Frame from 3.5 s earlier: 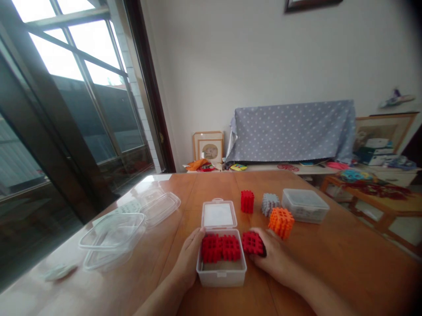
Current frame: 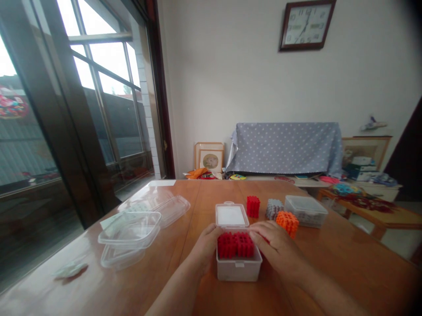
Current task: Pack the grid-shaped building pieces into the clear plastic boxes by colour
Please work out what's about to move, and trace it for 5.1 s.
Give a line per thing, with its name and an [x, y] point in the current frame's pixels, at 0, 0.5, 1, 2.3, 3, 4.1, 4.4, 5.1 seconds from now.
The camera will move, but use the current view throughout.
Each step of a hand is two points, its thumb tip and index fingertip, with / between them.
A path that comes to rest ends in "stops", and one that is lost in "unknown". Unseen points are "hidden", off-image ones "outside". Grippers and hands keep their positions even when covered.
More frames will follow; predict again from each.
red grid building piece: hidden [266, 239] [267, 237] [231, 242] [238, 244] stops
left hand: [226, 231]/[225, 233] [225, 227]/[226, 233] [224, 226]/[225, 232] [226, 241]/[226, 230] [227, 241]/[227, 231] [223, 235]/[223, 228] [226, 233]/[223, 225] [228, 238]/[222, 223]
right hand: [253, 234]/[247, 236] [269, 250]/[266, 232] [269, 244]/[267, 233] [230, 247]/[226, 235] [240, 243]/[239, 237] [250, 234]/[245, 237] [250, 234]/[244, 236] [252, 235]/[246, 239]

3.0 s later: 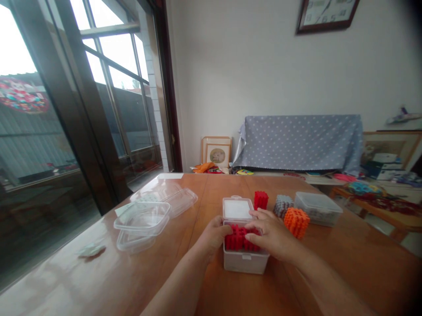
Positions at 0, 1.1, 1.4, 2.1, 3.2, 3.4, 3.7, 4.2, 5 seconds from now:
red grid building piece: hidden hidden hidden hidden [273, 236] [274, 235] [276, 230] [244, 234] [236, 243]
left hand: [234, 234]/[235, 224] [230, 228]/[230, 220] [233, 225]/[230, 218] [235, 231]/[230, 216] [223, 213]/[223, 218] [224, 213]/[224, 218] [225, 213]/[223, 214] [243, 231]/[239, 221] [229, 247]/[236, 247]
right hand: [248, 236]/[246, 230] [258, 228]/[252, 231] [258, 228]/[251, 230] [260, 229]/[254, 233] [274, 248]/[273, 237] [275, 247]/[275, 239] [276, 238]/[275, 227] [246, 246]/[244, 225] [244, 247]/[238, 249]

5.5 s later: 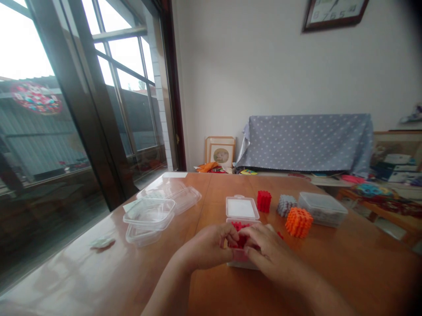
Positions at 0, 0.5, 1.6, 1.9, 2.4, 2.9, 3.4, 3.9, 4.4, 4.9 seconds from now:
red grid building piece: hidden hidden [275, 235] [277, 231] [256, 224] [243, 238] [239, 248] stops
left hand: [234, 255]/[239, 245] [230, 254]/[237, 245] [231, 251]/[235, 246] [230, 252]/[235, 247] stops
right hand: [249, 247]/[241, 241] [251, 248]/[243, 243] [278, 244]/[278, 235] [280, 240]/[279, 231] [268, 223]/[265, 222] [251, 240]/[245, 241] [249, 249]/[245, 249] [251, 250]/[244, 249] [252, 252]/[247, 249] [253, 252]/[256, 255]

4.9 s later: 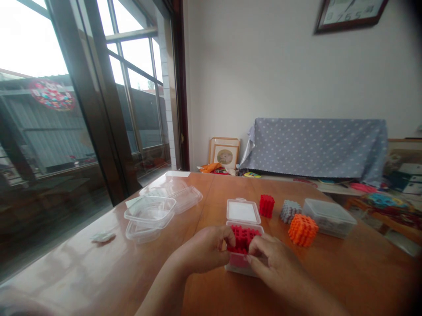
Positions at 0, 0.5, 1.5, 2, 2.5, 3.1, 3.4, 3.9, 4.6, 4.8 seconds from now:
red grid building piece: hidden hidden [279, 242] [283, 227] [243, 242] [237, 251] stops
right hand: [253, 258]/[255, 262] [252, 258]/[251, 264] [279, 252]/[281, 247] [287, 228]/[282, 224] [251, 243]/[248, 242] [247, 250]/[244, 254] [247, 251]/[244, 254] [252, 247]/[244, 243] [252, 251]/[249, 253] [251, 251]/[249, 254]

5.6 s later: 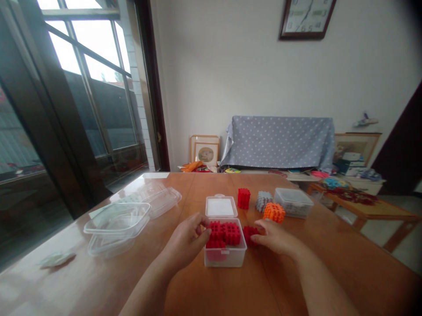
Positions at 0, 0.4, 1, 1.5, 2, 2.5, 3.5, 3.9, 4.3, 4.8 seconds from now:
red grid building piece: [253, 232] [253, 231] [250, 224] [234, 235] [230, 247] [229, 248] hidden hidden hidden hidden
red grid building piece: hidden hidden hidden hidden hidden hidden [255, 231] [253, 231] [244, 227] [233, 235]
left hand: [208, 231]/[208, 230] [208, 231]/[209, 231] [209, 231]/[210, 231] [214, 238]/[219, 240] [214, 246]/[222, 247] [221, 256]/[229, 248] [222, 254]/[231, 250] [222, 255]/[231, 251] stops
right hand: [252, 238]/[255, 232] [254, 237]/[257, 230] [258, 221]/[260, 227] [243, 233]/[244, 238] [242, 243]/[244, 250] [243, 241]/[242, 251] [255, 236]/[260, 232] [258, 231]/[261, 230] [252, 224]/[255, 226] [242, 232]/[244, 236]

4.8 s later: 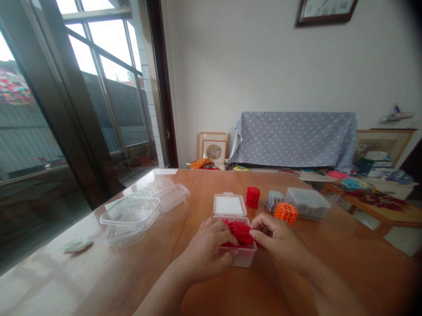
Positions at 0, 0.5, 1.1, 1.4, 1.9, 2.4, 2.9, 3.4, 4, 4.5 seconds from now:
red grid building piece: [243, 233] [241, 240] [240, 244] [240, 245] hidden hidden hidden hidden hidden hidden
red grid building piece: hidden hidden hidden hidden hidden [262, 234] [262, 237] [263, 237] [266, 223] [248, 227]
left hand: [231, 256]/[240, 251] [230, 255]/[236, 248] [227, 257]/[236, 240] [230, 258]/[238, 245] [232, 257]/[238, 247] [230, 256]/[237, 243] [230, 256]/[236, 243] [232, 255]/[236, 243] [225, 255]/[235, 242] [225, 251]/[232, 239]
right hand: [252, 232]/[255, 236] [253, 239]/[254, 244] [252, 240]/[254, 247] [252, 241]/[253, 249] [258, 232]/[255, 239] [260, 241]/[269, 239] [268, 239]/[271, 237] [266, 248]/[271, 241] [273, 221]/[278, 226] [259, 225]/[259, 228]

